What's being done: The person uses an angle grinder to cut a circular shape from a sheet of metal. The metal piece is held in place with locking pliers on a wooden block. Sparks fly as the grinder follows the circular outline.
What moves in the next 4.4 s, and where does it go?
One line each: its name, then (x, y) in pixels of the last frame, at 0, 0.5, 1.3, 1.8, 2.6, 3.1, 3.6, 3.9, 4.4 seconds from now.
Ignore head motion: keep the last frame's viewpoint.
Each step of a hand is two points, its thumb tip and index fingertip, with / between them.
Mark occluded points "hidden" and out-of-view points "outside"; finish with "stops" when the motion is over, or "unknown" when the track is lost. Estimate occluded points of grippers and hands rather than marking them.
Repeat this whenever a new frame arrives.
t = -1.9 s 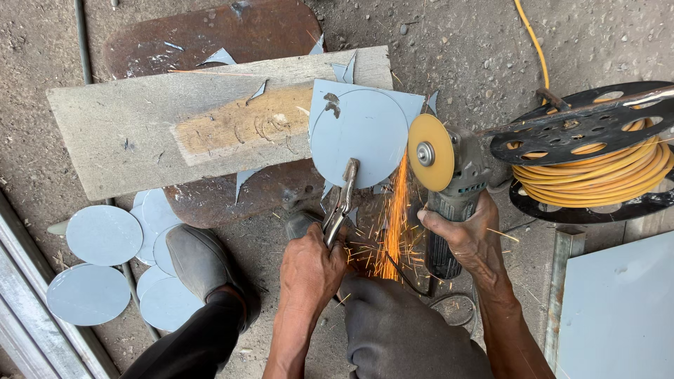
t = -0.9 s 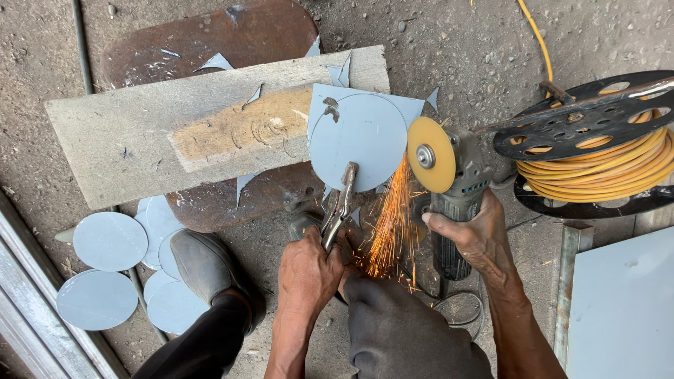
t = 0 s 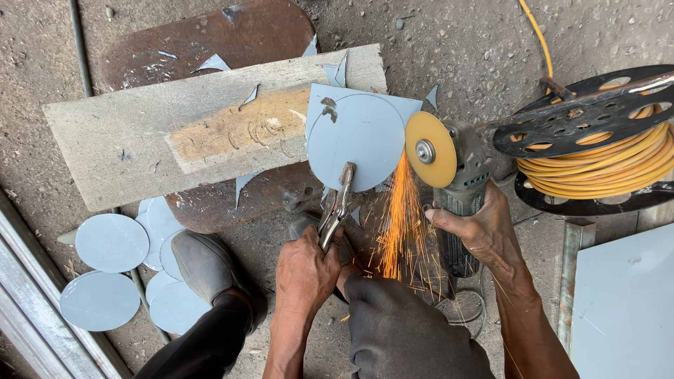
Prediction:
angle grinder with yellow disc: (458, 187) (458, 191) (461, 184) (461, 185) (459, 185) (457, 184) (459, 181) (463, 175) (464, 177)

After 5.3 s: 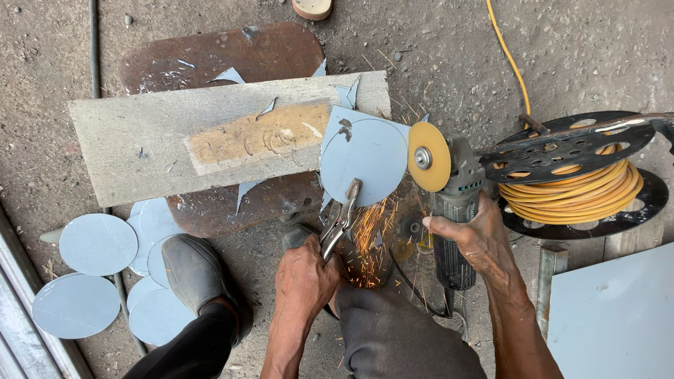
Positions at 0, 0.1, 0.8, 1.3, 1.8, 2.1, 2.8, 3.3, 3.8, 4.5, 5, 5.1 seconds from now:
angle grinder with yellow disc: (455, 194) (455, 193) (450, 192) (452, 189) (448, 209) (446, 210) (449, 208) (449, 208) (447, 207) (447, 209) stops
locking pliers: (341, 220) (342, 219) (340, 218) (335, 217) (325, 212) stops
left hand: (325, 260)/(320, 256) (326, 258)/(319, 257) (331, 252)/(319, 258) (335, 244)/(312, 248) (314, 236)/(300, 234) (318, 236)/(304, 236) (318, 241)/(303, 233) stops
right hand: (429, 223)/(439, 197) (428, 222)/(436, 198) (428, 223)/(442, 193) (429, 218)/(436, 197) (426, 236)/(436, 211) stops

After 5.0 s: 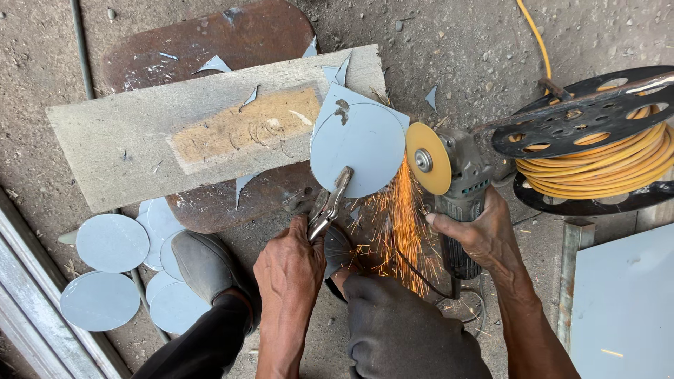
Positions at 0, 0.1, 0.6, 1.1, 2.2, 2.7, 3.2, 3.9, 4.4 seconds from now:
right hand: (431, 220)/(447, 189) (432, 222)/(447, 190) (434, 223)/(451, 187) (438, 218)/(449, 187) (437, 223)/(451, 188) (442, 218)/(454, 181) (442, 220)/(458, 181) (443, 217)/(459, 177) (442, 215)/(453, 187)

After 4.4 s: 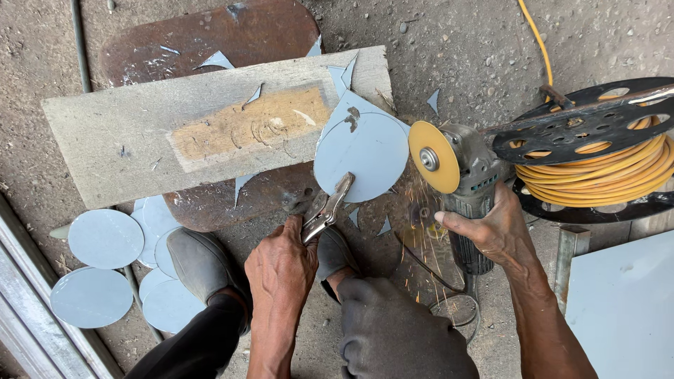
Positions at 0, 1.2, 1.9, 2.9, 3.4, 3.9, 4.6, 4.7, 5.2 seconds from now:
angle grinder with yellow disc: (469, 189) (469, 185) (474, 185) (478, 187) (477, 184) stops
right hand: (442, 219)/(453, 191) (443, 213)/(458, 174) (447, 217)/(464, 171) (451, 217)/(465, 168) (448, 215)/(462, 167) (449, 212)/(461, 164) stops

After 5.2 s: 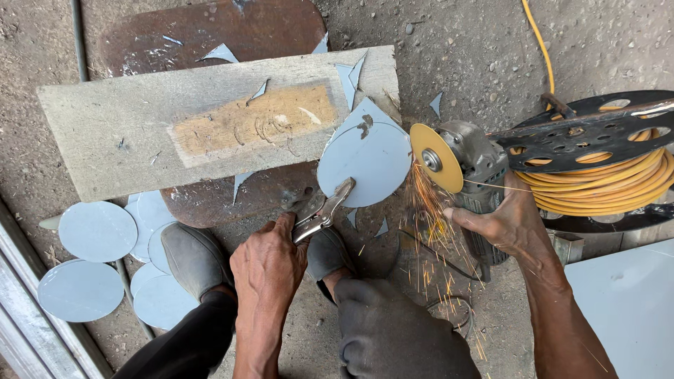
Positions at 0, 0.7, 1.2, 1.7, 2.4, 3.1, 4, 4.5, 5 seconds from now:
angle grinder with yellow disc: (480, 185) (481, 186) (480, 182) (480, 181) (481, 179) (484, 184) (482, 172) (473, 174) (442, 207)
locking pliers: (325, 211) (326, 212) (325, 212) (324, 212) (324, 213) (329, 210) (341, 197) (346, 200) (347, 204)
metal sheet with marked circle: (364, 156) (365, 157) (364, 157) (363, 157) (364, 159) (364, 153) (372, 139) stops
left hand: (302, 236)/(291, 220) (297, 240)/(289, 219) (302, 237)/(289, 220) (302, 236)/(289, 220) (300, 238)/(288, 219) (309, 231)/(298, 225) (327, 224)/(314, 216) (335, 219)/(322, 212) (356, 217)/(332, 207)
right hand: (447, 216)/(465, 165) (450, 215)/(466, 167) (447, 212)/(460, 172) (453, 214)/(466, 168) (453, 210)/(465, 168) (457, 214)/(471, 166) (457, 205)/(479, 149) (452, 205)/(471, 157) (416, 234)/(438, 193)

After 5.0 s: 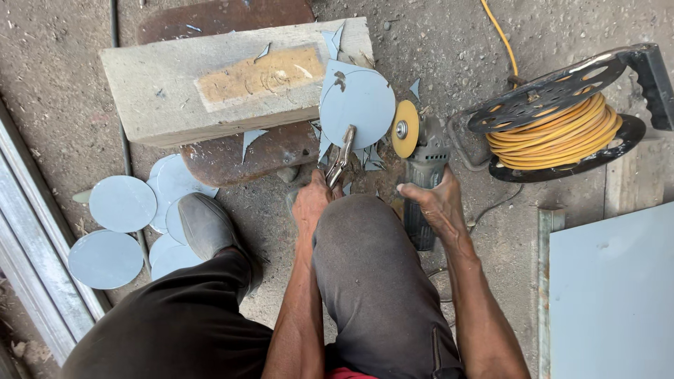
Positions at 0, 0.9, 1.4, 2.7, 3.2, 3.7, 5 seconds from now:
angle grinder with yellow disc: (424, 166) (419, 162) (410, 164) (425, 162) (443, 155) (440, 158) (453, 135)
locking pliers: (340, 160) (345, 160) (350, 159) (355, 162) stops
left hand: (348, 170)/(327, 164) (359, 168)/(338, 157) (368, 170)/(347, 164) (375, 181)/(354, 170) (377, 182)/(357, 165) (354, 146)/(361, 160) (375, 163)/(351, 166)
right hand: (402, 188)/(421, 159) (397, 184)/(421, 159) (389, 191)/(405, 172) (400, 185)/(429, 158) (422, 179)/(444, 144) (417, 180)/(441, 148) (437, 160)/(454, 118)

